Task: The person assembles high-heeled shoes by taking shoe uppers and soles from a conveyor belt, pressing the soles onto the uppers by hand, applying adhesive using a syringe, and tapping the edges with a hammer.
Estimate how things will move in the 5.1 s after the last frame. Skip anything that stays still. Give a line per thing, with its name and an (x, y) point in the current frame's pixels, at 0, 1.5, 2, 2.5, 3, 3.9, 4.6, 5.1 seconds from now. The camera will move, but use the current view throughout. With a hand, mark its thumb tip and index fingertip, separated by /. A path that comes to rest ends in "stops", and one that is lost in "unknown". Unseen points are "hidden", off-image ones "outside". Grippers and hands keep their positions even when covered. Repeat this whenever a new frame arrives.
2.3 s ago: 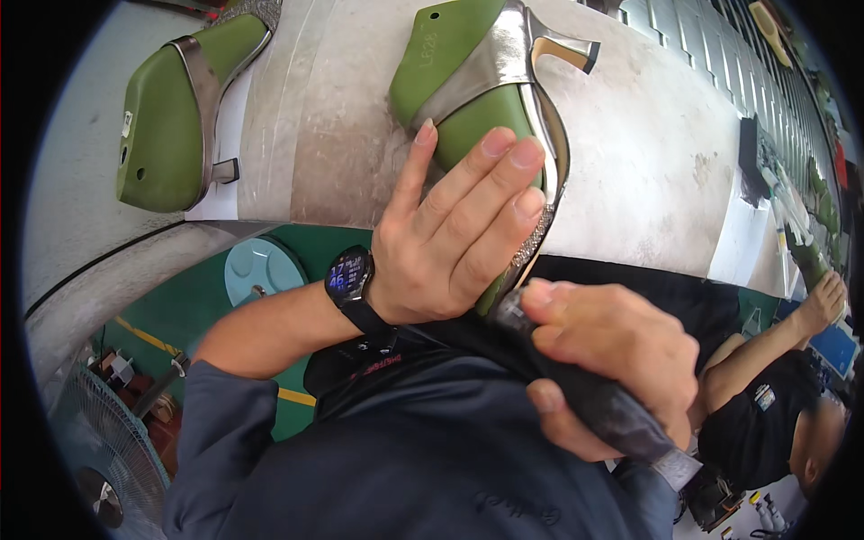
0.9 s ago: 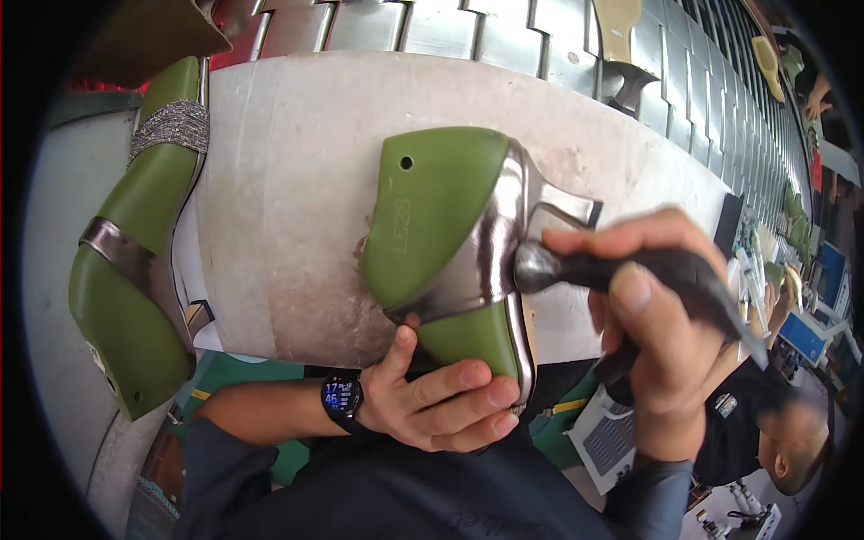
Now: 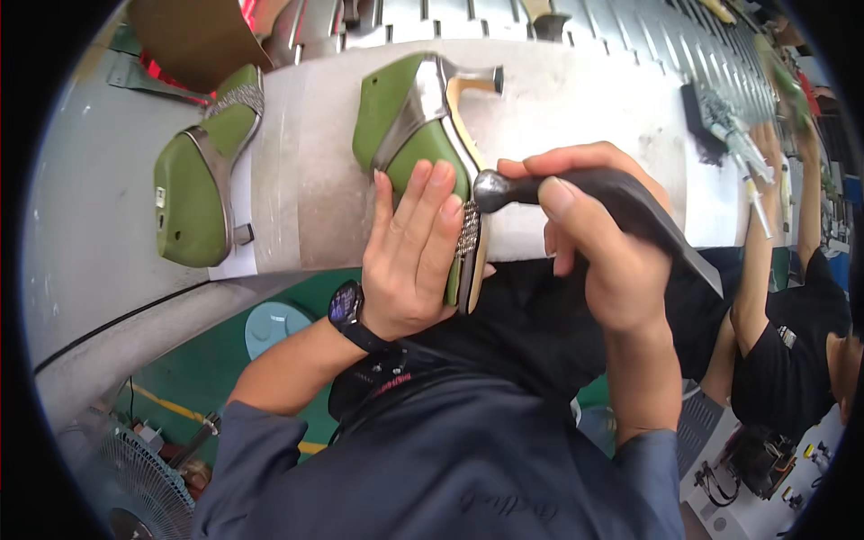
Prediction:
green shoe last with metallic straps and high heel: (425, 151) (671, 14) (673, 20) stops
dark cobbler's hammer: (601, 200) (589, 150) stops
tan sole with high heel: (544, 16) (544, 16) (544, 16) outside (636, 88) (609, 113) (539, 45) (551, 98)
green shoe last with strappy metallic upper: hidden outside outside outside outside outside (338, 100) (386, 187)
left hand: (485, 261)/(447, 194) (375, 265)/(364, 222) (463, 31)/outside (241, 190)/(172, 143) (210, 230)/(125, 216) outside (335, 178)/(252, 104) (382, 275)/(398, 267)
right hand: (541, 202)/(533, 172) (663, 20)/(677, 27) (558, 64)/(562, 41) (601, 7)/(605, 12) (690, 142)/(678, 138) (669, 235)/(628, 185) (487, 97)/(495, 85) (617, 110)/(593, 107)

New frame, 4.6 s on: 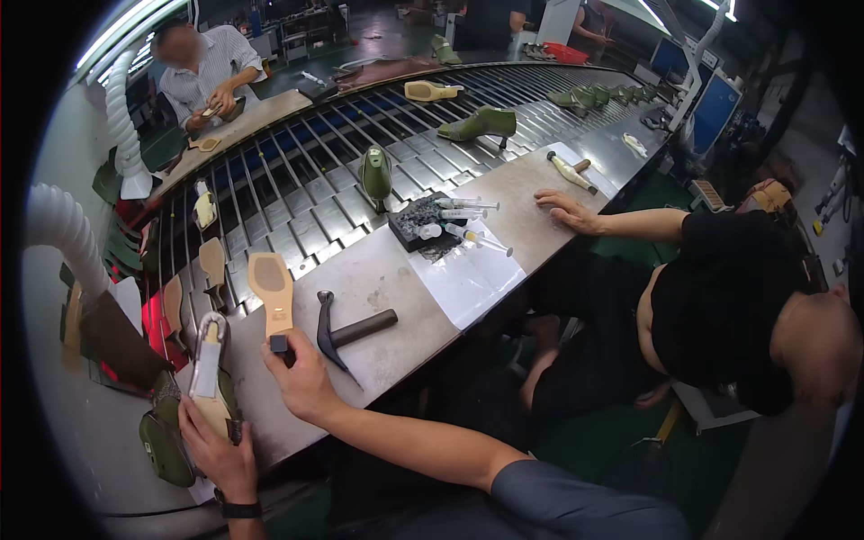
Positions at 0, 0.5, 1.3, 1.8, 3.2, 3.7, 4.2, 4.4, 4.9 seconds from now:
tan sole with high heel: (275, 300) (294, 326) (353, 369) (383, 401) (260, 444) (275, 381) (273, 386) (257, 441) (249, 475)
green shoe last with strappy metallic upper: (211, 378) (236, 411) (264, 413) (228, 415) (201, 412) (248, 405) (248, 410) (227, 399) (205, 445)
left hand: (234, 416)/(178, 388) (272, 458)/(261, 447) (304, 456)/(307, 443) (278, 430)/(262, 404) (194, 404)/(233, 366) (180, 332)/(238, 296) (209, 363)/(230, 315) (201, 416)/(228, 385) (217, 439)/(198, 435)
right hand: (269, 346)/(273, 335) (318, 309)/(320, 311) (410, 407)/(409, 399) (381, 406)/(371, 406) (286, 430)/(284, 438) (286, 357)/(280, 366) (293, 357)/(288, 373) (292, 427)/(296, 436) (278, 483)/(289, 481)

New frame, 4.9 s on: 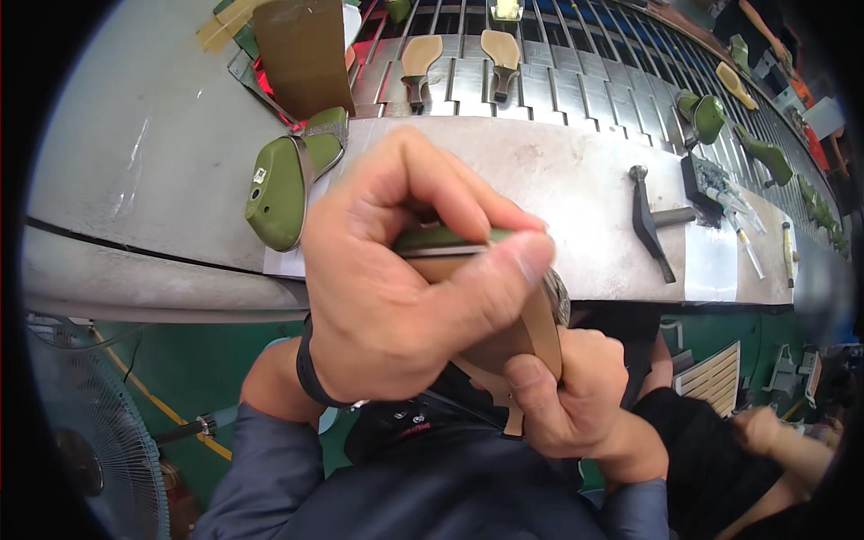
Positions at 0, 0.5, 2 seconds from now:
tan sole with high heel: (510, 337) (469, 297) (522, 267)
green shoe last with strappy metallic upper: (466, 246) (510, 246) (499, 227)
left hand: (533, 256)/(478, 224) (473, 196)/(453, 181) (468, 132)/(546, 179)
right hand: (499, 354)/(503, 355) (495, 314)/(531, 324) (546, 234)/(551, 205)

